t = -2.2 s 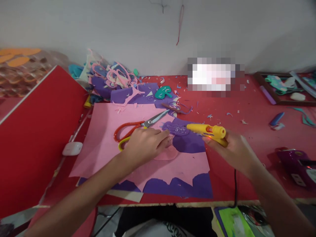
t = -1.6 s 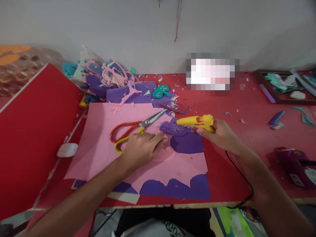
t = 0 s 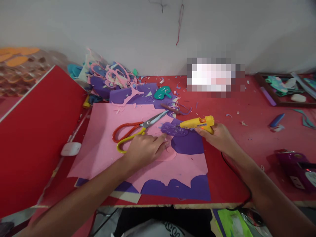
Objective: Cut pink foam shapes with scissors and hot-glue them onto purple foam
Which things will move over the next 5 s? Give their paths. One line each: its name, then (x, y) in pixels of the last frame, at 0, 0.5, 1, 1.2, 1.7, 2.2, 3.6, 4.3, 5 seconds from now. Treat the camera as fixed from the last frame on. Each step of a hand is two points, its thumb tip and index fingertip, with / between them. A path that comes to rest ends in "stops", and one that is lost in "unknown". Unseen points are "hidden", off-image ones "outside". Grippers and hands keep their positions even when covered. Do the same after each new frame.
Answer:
yellow hot glue gun: (200, 123) (210, 122) (212, 124) (212, 125) (206, 125) (205, 127) (206, 128) (202, 128) (210, 122)
right hand: (195, 129)/(208, 137) (203, 128)/(203, 133) unknown

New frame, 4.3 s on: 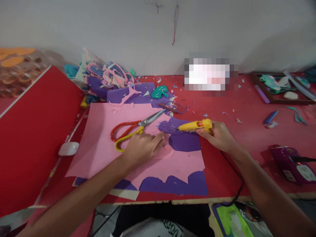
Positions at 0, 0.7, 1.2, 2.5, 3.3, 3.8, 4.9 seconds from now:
yellow hot glue gun: (198, 126) (206, 119) (202, 123) (197, 124) (195, 125) (203, 122) (200, 124)
right hand: (196, 129)/(203, 133) (203, 125)/(201, 125) (198, 127)/(199, 128) (193, 129)/(194, 128) (191, 130)/(195, 131) (197, 128)/(198, 130) (195, 131)/(197, 131)

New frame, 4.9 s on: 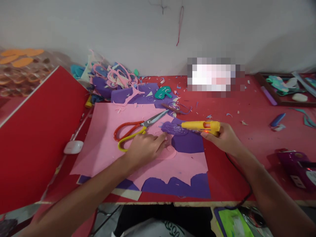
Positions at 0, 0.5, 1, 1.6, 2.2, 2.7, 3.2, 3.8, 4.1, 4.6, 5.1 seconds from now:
yellow hot glue gun: (204, 126) (213, 121) (205, 126) (198, 132) (233, 128) (236, 133) stops
small pink foam cutout: (168, 152) (168, 152) (168, 152) (168, 152) (166, 152) (169, 146) (174, 137) (176, 127) (175, 123) (176, 128) (177, 129)
left hand: (165, 140)/(162, 138) (165, 141)/(162, 138) (165, 140)/(162, 138) (163, 140)/(163, 138) (161, 154)/(159, 149) (161, 148)/(166, 143) (167, 140)/(173, 131) (165, 125)/(168, 124) (162, 119)/(168, 117) (164, 124)/(169, 121) (167, 132)/(170, 128)
right hand: (199, 132)/(200, 132) (207, 129)/(207, 131) (203, 132)/(205, 135) (203, 141)/(199, 131) (239, 137)/(238, 130) (183, 131)/(179, 129) (179, 133)/(181, 135) (185, 124)/(184, 123) (185, 120)/(184, 120) (185, 125)/(183, 125) (186, 124)/(185, 124)

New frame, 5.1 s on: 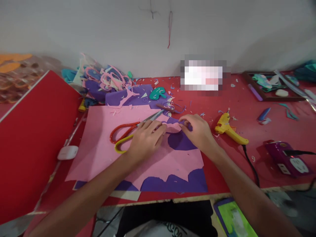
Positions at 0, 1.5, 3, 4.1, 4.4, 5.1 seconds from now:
left hand: (162, 131)/(166, 127) (171, 141)/(172, 133) (167, 137)/(167, 130) stops
right hand: (181, 123)/(180, 123) (183, 132)/(171, 131) (188, 129)/(174, 128) (185, 131)/(171, 128) (184, 132)/(170, 130) (179, 133)/(170, 127)

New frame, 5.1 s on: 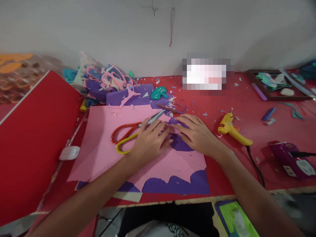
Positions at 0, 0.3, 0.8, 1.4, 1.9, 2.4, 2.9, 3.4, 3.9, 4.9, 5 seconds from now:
left hand: (170, 137)/(170, 131) (170, 137)/(170, 131) (170, 138)/(170, 133) (170, 138)/(171, 132) (170, 138)/(170, 133) (169, 137)/(170, 130) (164, 132)/(167, 126) (164, 132)/(168, 128) (162, 131)/(168, 126) (158, 133)/(163, 133) (159, 134)/(164, 133)
right hand: (180, 133)/(172, 127) (180, 133)/(172, 127) (194, 128)/(179, 126) (195, 129)/(181, 130) (191, 130)/(177, 127) (193, 130)/(178, 127) (181, 127)/(180, 123) (178, 125)/(179, 125) (178, 127)/(181, 126) (181, 132)/(178, 131) (180, 132)/(177, 131)

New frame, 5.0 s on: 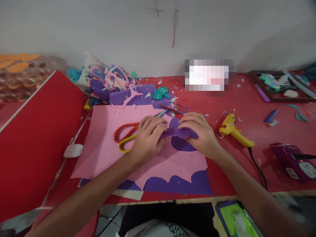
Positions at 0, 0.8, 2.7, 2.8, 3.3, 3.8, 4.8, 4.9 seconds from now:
small pink foam cutout: hidden (182, 126) (182, 126) (182, 126) (181, 126) (185, 125) (174, 135) (174, 135)
small purple foam cutout: (179, 132) (180, 131) (180, 131) (180, 131) (180, 130) (186, 123) (173, 140) (173, 140)
scissors with red and yellow handles: (138, 126) (144, 124) (110, 131) stops
left hand: (161, 134)/(166, 132) (142, 119)/(140, 107) (115, 144)/(112, 127) (127, 133)/(131, 123) (174, 125)/(173, 118) (178, 123)/(177, 119) (135, 98)/(137, 97) (140, 100)/(142, 99)
right hand: (182, 131)/(179, 131) (193, 118)/(193, 111) (193, 118)/(189, 116) (188, 121)/(188, 120) (186, 124)/(190, 124) (185, 124)/(190, 123) (197, 109)/(193, 110) (198, 102)/(194, 103)

